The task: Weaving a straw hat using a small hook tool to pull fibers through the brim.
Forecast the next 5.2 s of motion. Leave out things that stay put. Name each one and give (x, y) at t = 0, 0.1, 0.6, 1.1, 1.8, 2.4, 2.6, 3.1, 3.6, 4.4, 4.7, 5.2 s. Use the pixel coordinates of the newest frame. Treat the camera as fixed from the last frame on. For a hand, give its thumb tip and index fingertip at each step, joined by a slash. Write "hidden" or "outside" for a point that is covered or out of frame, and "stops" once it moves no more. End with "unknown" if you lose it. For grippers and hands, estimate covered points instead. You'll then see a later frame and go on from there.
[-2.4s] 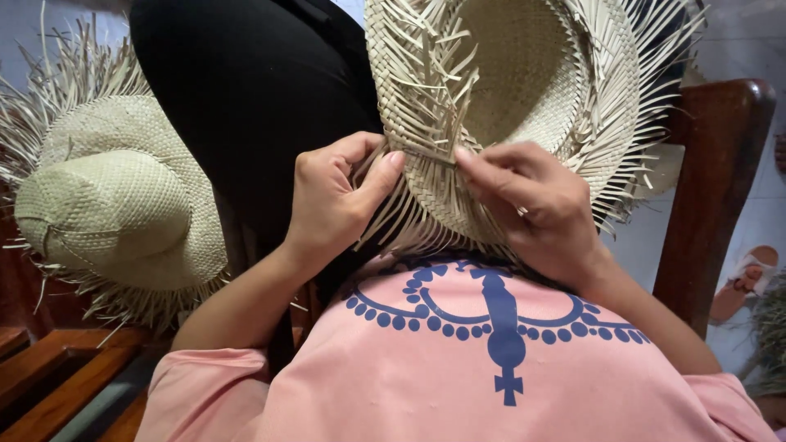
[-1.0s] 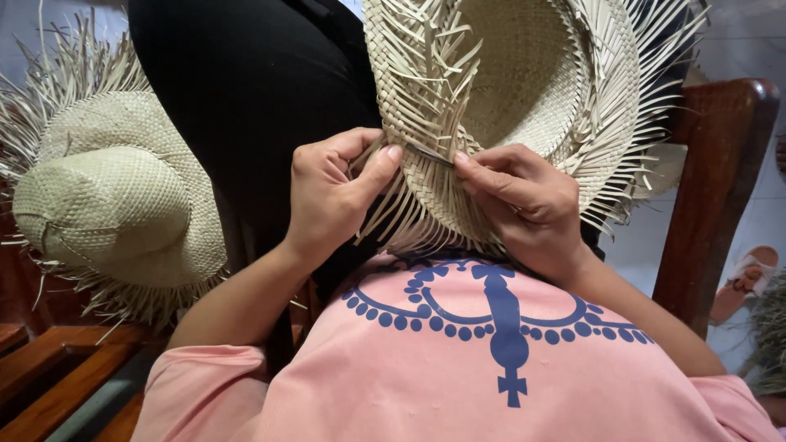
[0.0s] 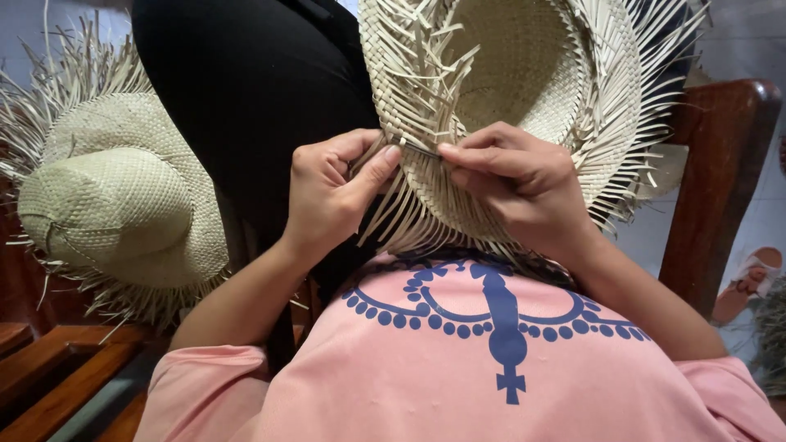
fringed straw hat with partly tucked brim: (501, 92) (500, 93) (497, 86) (500, 86) (502, 86) (507, 85) (507, 84) (512, 86) (518, 88) (507, 97) (508, 96) (499, 99)
small wooden-handled hook tool: (435, 153) (434, 153) (433, 157) (426, 151) (420, 147) (428, 142) (427, 141) (427, 152) (428, 153) (422, 156) stops
left hand: (399, 152)/(402, 158) (398, 152)/(402, 160) (380, 136)/(389, 151) (399, 157)/(397, 154) (397, 156)/(396, 151) (386, 135)/(385, 123) (386, 135)/(385, 123) (380, 123)/(395, 119) (363, 118)/(377, 129) (358, 132)/(373, 145) (361, 133)/(374, 151) (395, 168)/(383, 190)
right hand: (455, 174)/(444, 148) (452, 176)/(444, 146) (451, 174)/(445, 155) (450, 167)/(437, 153) (435, 168)/(429, 135) (443, 165)/(437, 133) (440, 163)/(435, 134) (434, 169)/(429, 139) (436, 173)/(430, 148) (448, 173)/(444, 153) (447, 171)/(443, 149) (448, 175)/(438, 157)

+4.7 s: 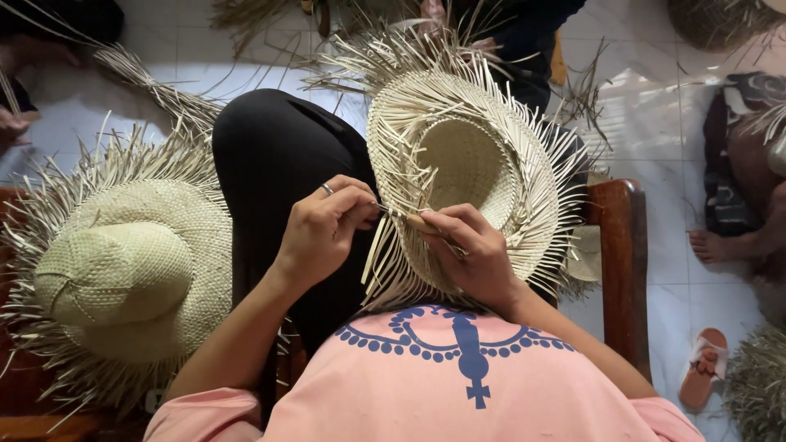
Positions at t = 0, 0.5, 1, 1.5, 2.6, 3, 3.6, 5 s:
small wooden-handled hook tool: (409, 219) (405, 219) (405, 218) (412, 223) (435, 236) (433, 233) (464, 217) (437, 230)
left hand: (367, 200)/(376, 213) (388, 227)/(377, 246) (393, 206)/(400, 225) (383, 205)/(396, 213) (379, 208)/(391, 210) (384, 211)/(393, 210) (375, 206)/(392, 214) (391, 221)/(395, 224)
right hand: (425, 230)/(422, 213) (426, 233)/(419, 219) (432, 238)/(408, 215) (444, 245)/(408, 218) (449, 258)/(438, 232) (441, 252)/(427, 227) (436, 227)/(470, 248) (458, 242)/(437, 225)

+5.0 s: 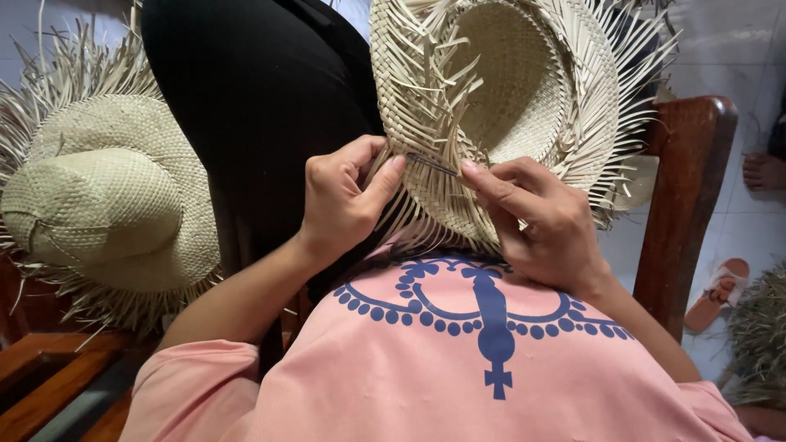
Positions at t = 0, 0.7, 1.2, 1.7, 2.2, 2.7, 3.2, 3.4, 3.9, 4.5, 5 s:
small wooden-handled hook tool: (461, 174) (449, 168) (445, 168) (442, 162) (444, 158) (446, 156) (435, 158) (444, 147) (433, 152) (425, 152) (426, 153)
left hand: (399, 160)/(404, 164) (402, 158)/(405, 166) (401, 160)/(403, 165) (386, 137)/(402, 158) (397, 151)/(402, 177) (400, 152)/(405, 173) (395, 161)/(403, 173) (361, 131)/(398, 134) (384, 137)/(391, 144) (383, 134)/(396, 146) (381, 155)/(388, 160)
right hand: (488, 189)/(461, 168) (468, 183)/(455, 164) (474, 183)/(452, 161) (459, 176)/(446, 156) (460, 168)/(452, 150) (461, 162)/(460, 156) (444, 166)/(448, 151) (457, 159)/(457, 142) (439, 167)/(442, 149) (439, 165)/(437, 146) (436, 168)/(434, 149)

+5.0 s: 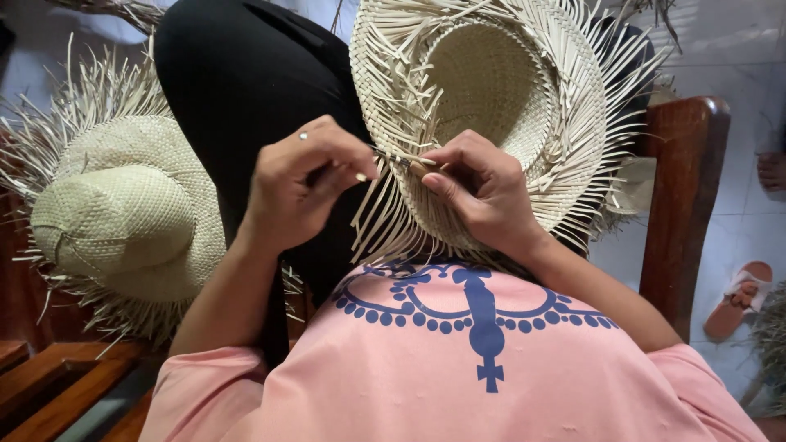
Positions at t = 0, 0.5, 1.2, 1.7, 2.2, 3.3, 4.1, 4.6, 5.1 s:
small wooden-handled hook tool: (415, 165) (419, 162) (419, 168) (421, 169) (420, 177) (471, 188) (452, 184) stops
left hand: (365, 168)/(374, 173) (370, 159)/(373, 151) (366, 150)/(383, 144) (336, 134)/(344, 151) (396, 166)/(403, 180) (398, 160)/(414, 159) (368, 148)/(383, 158) (379, 161)/(384, 162) (377, 158)/(383, 162)
right hand: (425, 178)/(423, 161) (433, 172)/(429, 151) (425, 178)/(423, 159) (431, 181)/(436, 164) (431, 190)/(424, 175) (513, 204)/(476, 188) (487, 193)/(449, 182) stops

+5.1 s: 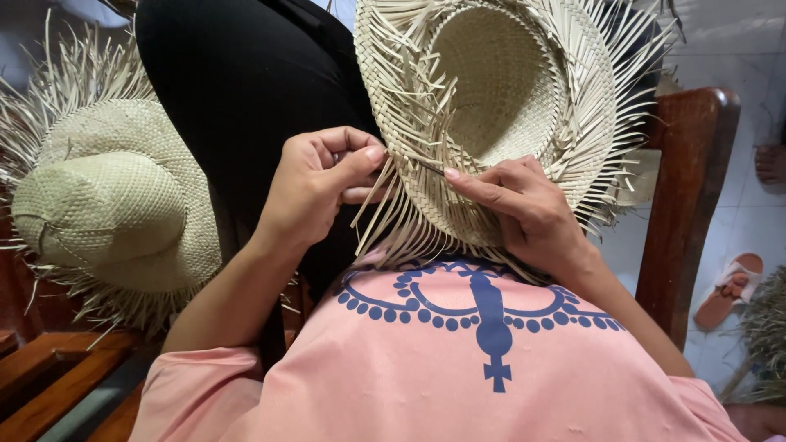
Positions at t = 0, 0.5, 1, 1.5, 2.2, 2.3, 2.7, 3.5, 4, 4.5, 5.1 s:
fringed straw hat with partly tucked brim: (485, 103) (501, 98) (497, 100) (495, 99) (485, 100) stops
small wooden-handled hook tool: (451, 176) (457, 170) (454, 169) (444, 170) (446, 172) (455, 177) (443, 178) (444, 174) (495, 166) (485, 151) (469, 157)
left hand: (378, 148)/(384, 152) (391, 137)/(398, 130) (384, 138)/(387, 137) (379, 147)/(383, 148) (386, 154)/(375, 145) (375, 149)/(375, 149) (359, 143)/(374, 136) (368, 134)/(379, 125) (362, 131)/(363, 125) (360, 131)/(365, 127) (364, 155)/(362, 155)
right hand: (493, 187)/(452, 178) (492, 186)/(456, 170) (491, 183)/(454, 166) (479, 186)/(443, 168) (464, 197)/(445, 163) (471, 196)/(456, 159) (460, 193)/(437, 159) (463, 193)/(441, 162) (469, 184)/(464, 163) (470, 174)/(468, 163) (430, 160)/(437, 160)

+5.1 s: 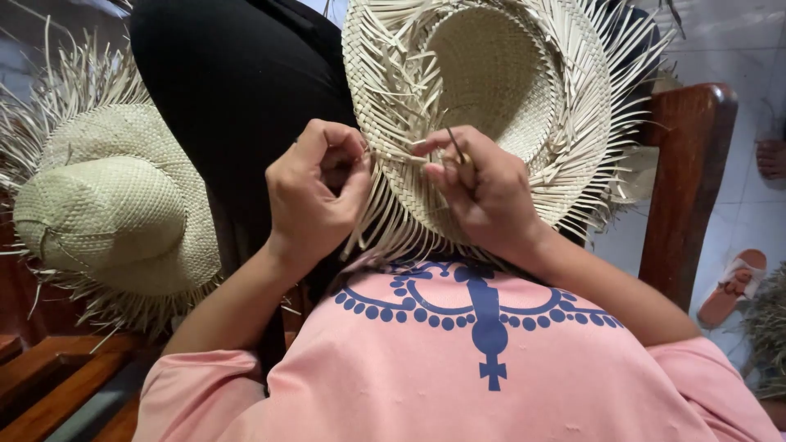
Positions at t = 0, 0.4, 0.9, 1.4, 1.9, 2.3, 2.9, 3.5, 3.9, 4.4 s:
small wooden-handled hook tool: (463, 160) (451, 142) (449, 129) (446, 135) (457, 139) (463, 140) (474, 143) (466, 147) (462, 149) (458, 154)
left hand: (358, 158)/(356, 159) (355, 150)/(359, 135) (362, 146)/(359, 134) (359, 152)/(357, 145) (384, 166)/(358, 133) (382, 165)/(353, 136) (386, 167)/(354, 139) (374, 154)/(351, 136) (373, 151)/(346, 131) (386, 163)/(356, 131)
right hand: (424, 163)/(432, 163) (401, 165)/(434, 166) (405, 164)/(436, 149) (407, 167)/(432, 156) (422, 172)/(444, 158) (429, 172)/(448, 158) (440, 173)/(461, 160) (424, 176)/(450, 163) (421, 176)/(445, 167) (416, 175)/(443, 165)

